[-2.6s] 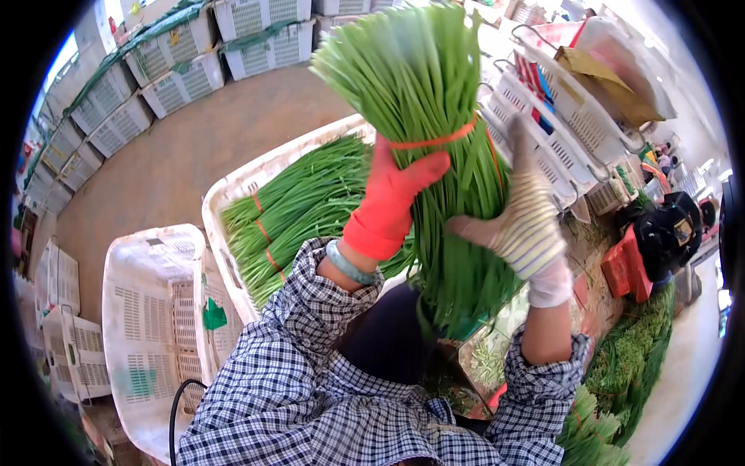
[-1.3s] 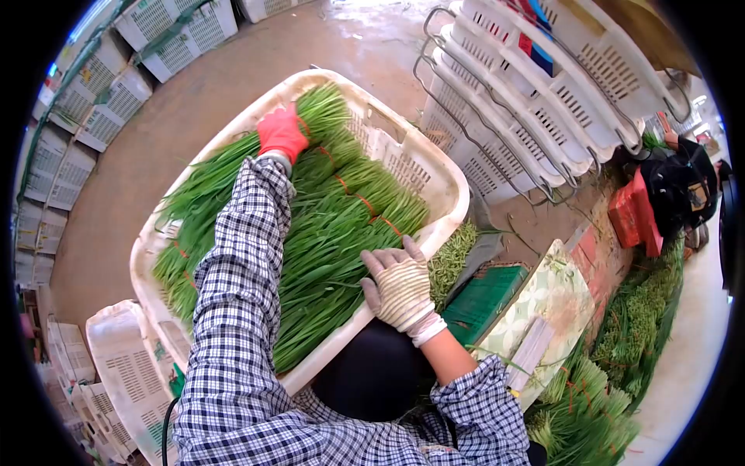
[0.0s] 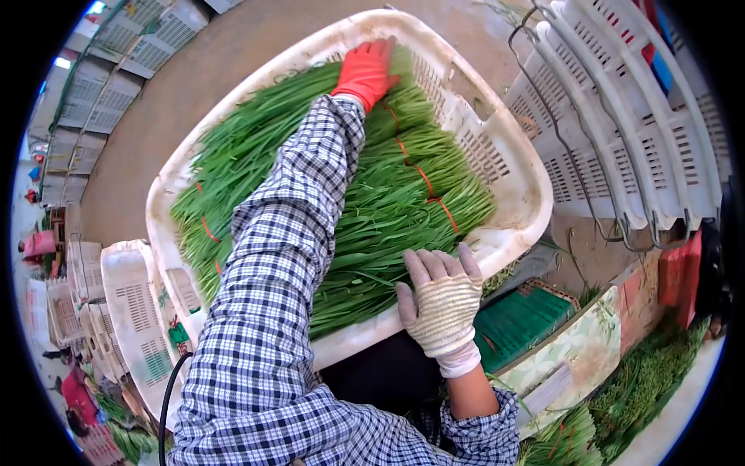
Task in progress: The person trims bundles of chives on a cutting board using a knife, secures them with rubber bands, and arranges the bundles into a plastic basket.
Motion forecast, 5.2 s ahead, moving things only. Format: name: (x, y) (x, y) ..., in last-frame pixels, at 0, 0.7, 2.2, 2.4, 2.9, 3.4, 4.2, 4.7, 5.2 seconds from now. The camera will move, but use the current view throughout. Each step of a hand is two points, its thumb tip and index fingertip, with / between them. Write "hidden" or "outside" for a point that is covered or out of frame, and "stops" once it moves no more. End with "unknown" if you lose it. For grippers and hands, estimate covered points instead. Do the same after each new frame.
banded chive bundle: (291, 107) (298, 111) (297, 98) (300, 98) (305, 105) (315, 79) stops
left hand: (399, 76)/(389, 38) (300, 152)/(270, 105) (384, 95)/(396, 47) (372, 96)/(382, 55) (294, 140)/(275, 102) (414, 269)/(419, 220) (468, 381)/(471, 346) (468, 387)/(475, 356) (466, 383)/(475, 353)
right hand: (400, 288)/(410, 256) (405, 286)/(412, 259) (409, 289)/(417, 263) (406, 285)/(417, 259) (405, 289)/(413, 268) (408, 389)/(426, 352) outside outside outside

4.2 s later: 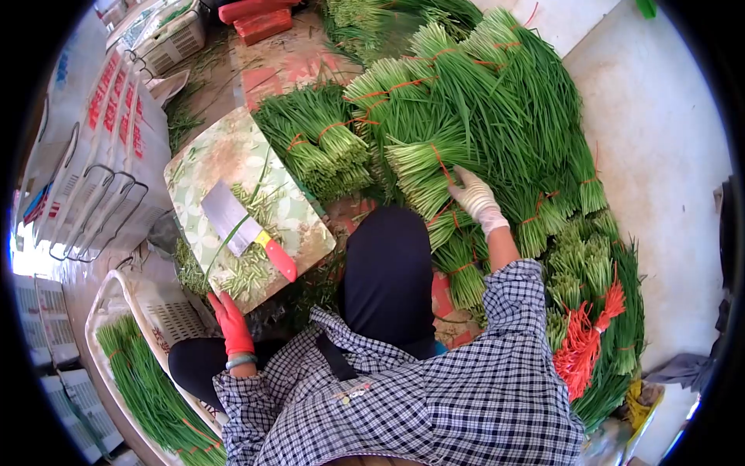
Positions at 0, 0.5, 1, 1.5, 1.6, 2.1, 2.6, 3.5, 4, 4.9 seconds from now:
banded chive bundle: (538, 84) (538, 84) (538, 84) (542, 62) (528, 57) (346, 159) (289, 283) (282, 277) (295, 264) (296, 272)
left hand: (225, 296)/(210, 293) (228, 295)/(210, 291) (230, 295)/(208, 291) (225, 294)/(206, 297) (219, 295)/(192, 298) (241, 281)/(255, 243) (204, 396)/(199, 328) (208, 370)/(192, 333) (215, 358)/(204, 322) (209, 352)/(196, 319)
right hand: (448, 185)/(454, 168) (425, 135)/(432, 100) (470, 109)/(488, 79) (494, 33)/(498, 22) (511, 29)/(507, 19) (479, 257)/(436, 181) (158, 390)/(130, 391) (148, 354)/(153, 338) (43, 282)/(51, 268) (142, 348)/(132, 341)

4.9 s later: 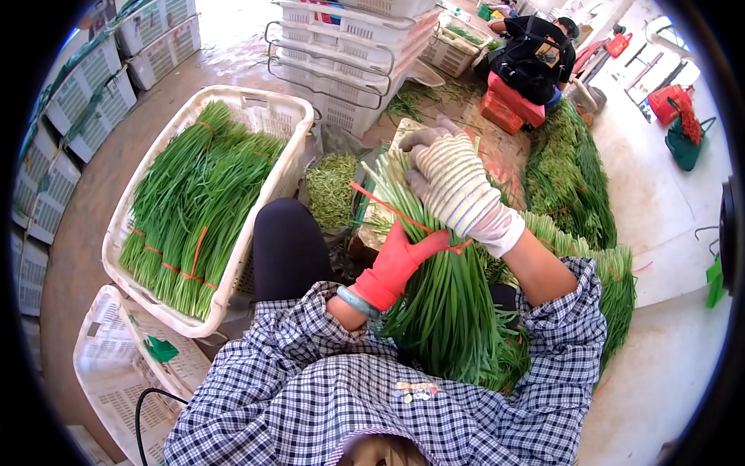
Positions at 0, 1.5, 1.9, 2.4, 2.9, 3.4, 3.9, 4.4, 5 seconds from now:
banded chive bundle: (440, 268) (441, 271) (454, 268) (577, 151) (492, 199) (479, 218) (476, 224) (453, 195) (479, 166)
left hand: (442, 237)/(434, 215) (416, 233)/(431, 215) (446, 248)/(441, 216) (372, 2)/outside (473, 197)/(460, 136) (466, 225)/(454, 155) (453, 234)/(457, 180) (452, 208)/(434, 123) (474, 184)/(456, 100)
right hand: (412, 175)/(411, 162) (464, 196)/(453, 167) (451, 243)/(476, 183) (567, 153)/(611, 88) (518, 123)/(550, 75) (540, 120)/(543, 93) (520, 135)/(530, 109) unknown

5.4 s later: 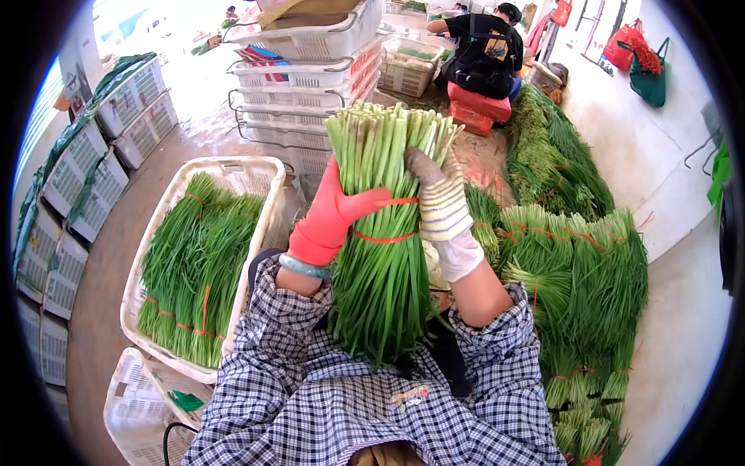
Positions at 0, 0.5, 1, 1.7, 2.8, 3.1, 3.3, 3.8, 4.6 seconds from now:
banded chive bundle: (384, 233) (387, 246) (397, 252) (355, 160) (296, 155) (292, 150) (310, 152) (318, 155) (309, 223)
red-handled cleaver: hidden hidden hidden (402, 229) (359, 226) (434, 228) (432, 236) (395, 248) (423, 243)
left hand: (385, 192)/(360, 134) (382, 211)/(374, 168) (398, 236)/(389, 183) (415, 182)/(449, 136) (308, 156)/(293, 107) (303, 154)/(285, 107) (319, 153)/(307, 100) (328, 156)/(323, 100) (381, 240)/(387, 205)
right hand: (408, 155)/(413, 132) (427, 166)/(423, 159) (430, 166)/(423, 155) (407, 248)/(422, 236) (335, 242)/(357, 227) (411, 241)/(432, 231) (409, 250)/(429, 239) (380, 259)/(401, 240) (428, 272)/(436, 257)

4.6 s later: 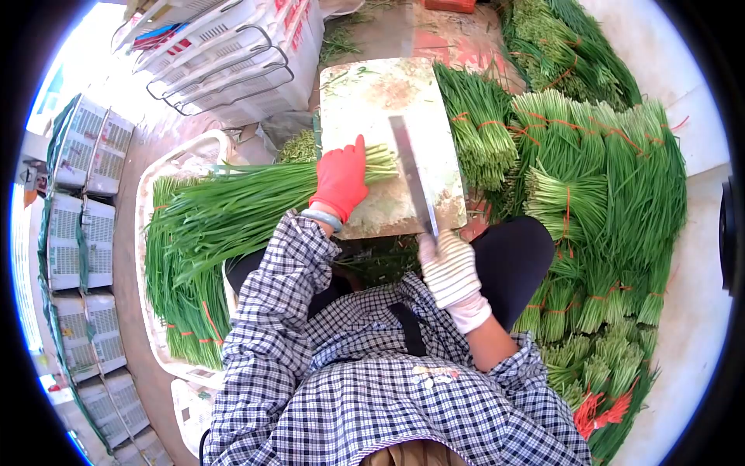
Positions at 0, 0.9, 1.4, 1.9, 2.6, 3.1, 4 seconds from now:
banded chive bundle: (268, 198) (287, 184) (283, 186) (283, 187) (285, 187) (277, 188) (252, 207)
red-handled cleaver: (414, 181) (398, 194) (395, 194) (393, 186) (393, 171) (385, 149) (396, 164)
left hand: (362, 183)/(357, 138) (376, 183)/(365, 164) (375, 181)/(367, 166) (375, 180)/(368, 165) (377, 177)/(369, 163) (377, 177)/(368, 159) (315, 224)/(317, 147)
right hand: (423, 235)/(431, 209) (407, 231)/(412, 210) (404, 235)/(409, 216) (404, 217)/(409, 213) (404, 206)/(407, 209) (396, 181)/(396, 182) (352, 239)/(359, 153)

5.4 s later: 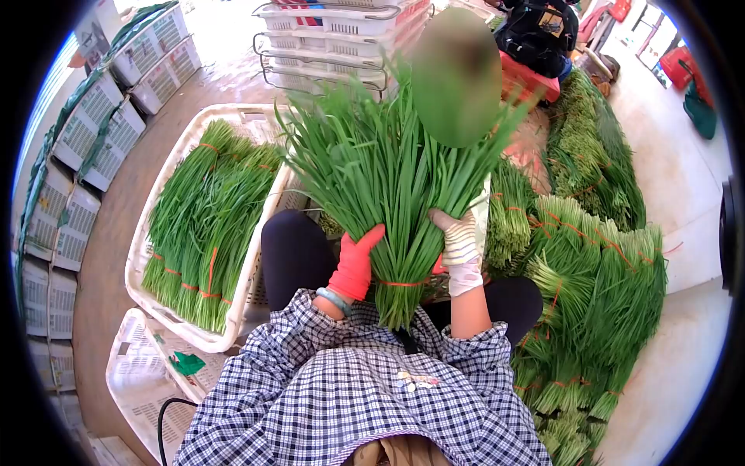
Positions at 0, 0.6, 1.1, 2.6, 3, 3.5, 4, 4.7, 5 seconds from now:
left hand: (378, 229)/(376, 215) (364, 238)/(380, 233) (361, 243)/(378, 235) (364, 256)/(382, 248) (369, 255)/(386, 244) (371, 252)/(388, 242) (391, 247)/(389, 233) (368, 230)/(368, 212) (351, 250)/(354, 225)
right hand: (427, 209)/(435, 198) (524, 176)/(552, 162) (456, 157)/(447, 139) (461, 191)/(475, 142) (456, 190)/(464, 157) (473, 171)/(461, 168) (441, 213)/(448, 203) (404, 247)/(412, 214) (406, 243)/(424, 222)

